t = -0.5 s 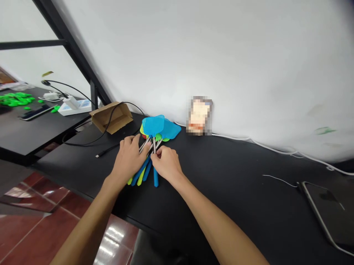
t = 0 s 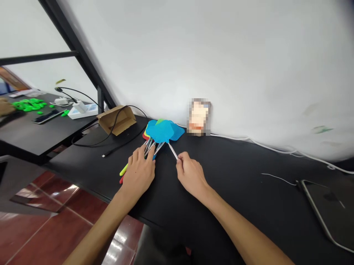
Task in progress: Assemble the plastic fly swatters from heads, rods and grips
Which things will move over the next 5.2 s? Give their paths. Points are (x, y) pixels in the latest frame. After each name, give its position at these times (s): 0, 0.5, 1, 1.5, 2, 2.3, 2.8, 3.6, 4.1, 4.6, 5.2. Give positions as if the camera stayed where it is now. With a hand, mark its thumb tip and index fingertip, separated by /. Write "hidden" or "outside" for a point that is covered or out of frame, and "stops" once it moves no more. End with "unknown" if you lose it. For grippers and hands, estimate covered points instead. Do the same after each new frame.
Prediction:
blue mesh swatter head: (162, 131) (185, 132) (199, 119) (186, 118) (189, 118) (181, 118) (170, 103) (231, 153) (288, 136) (227, 160) (229, 156)
silver metal rod: (173, 151) (199, 160) (212, 152) (206, 153) (207, 153) (202, 151) (190, 150) (199, 188) (201, 189) (198, 167) (209, 165)
blue swatter grip: (185, 169) (211, 180) (221, 167) (215, 165) (213, 166) (214, 169) (226, 162) (221, 165) (217, 168) (217, 168) (220, 169)
left hand: (153, 159)/(155, 146) (172, 169)/(168, 151) (217, 153)/(219, 157) (211, 151)/(214, 156) (210, 150)/(215, 157) (206, 147)/(207, 155) (191, 139)/(194, 140) (218, 165)/(217, 176) (217, 167)/(215, 175) (201, 151)/(200, 142) (207, 157)/(208, 148)
right hand: (180, 160)/(178, 160) (203, 173)/(198, 173) (219, 165)/(214, 160) (217, 167)/(211, 172) (216, 168)/(211, 178) (213, 171)/(208, 172) (223, 162)/(224, 160) (230, 156)/(225, 167) (280, 144)/(269, 153) (237, 155)/(246, 147) (217, 170)/(221, 176)

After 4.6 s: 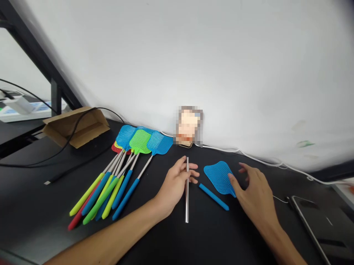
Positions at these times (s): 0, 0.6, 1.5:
silver metal rod: (187, 189) (201, 186) (201, 186)
left hand: (192, 171)/(190, 158) (198, 179)/(199, 166) (203, 183)/(197, 191)
right hand: (232, 173)/(240, 164) (211, 193)/(216, 202) (210, 191)/(214, 201)

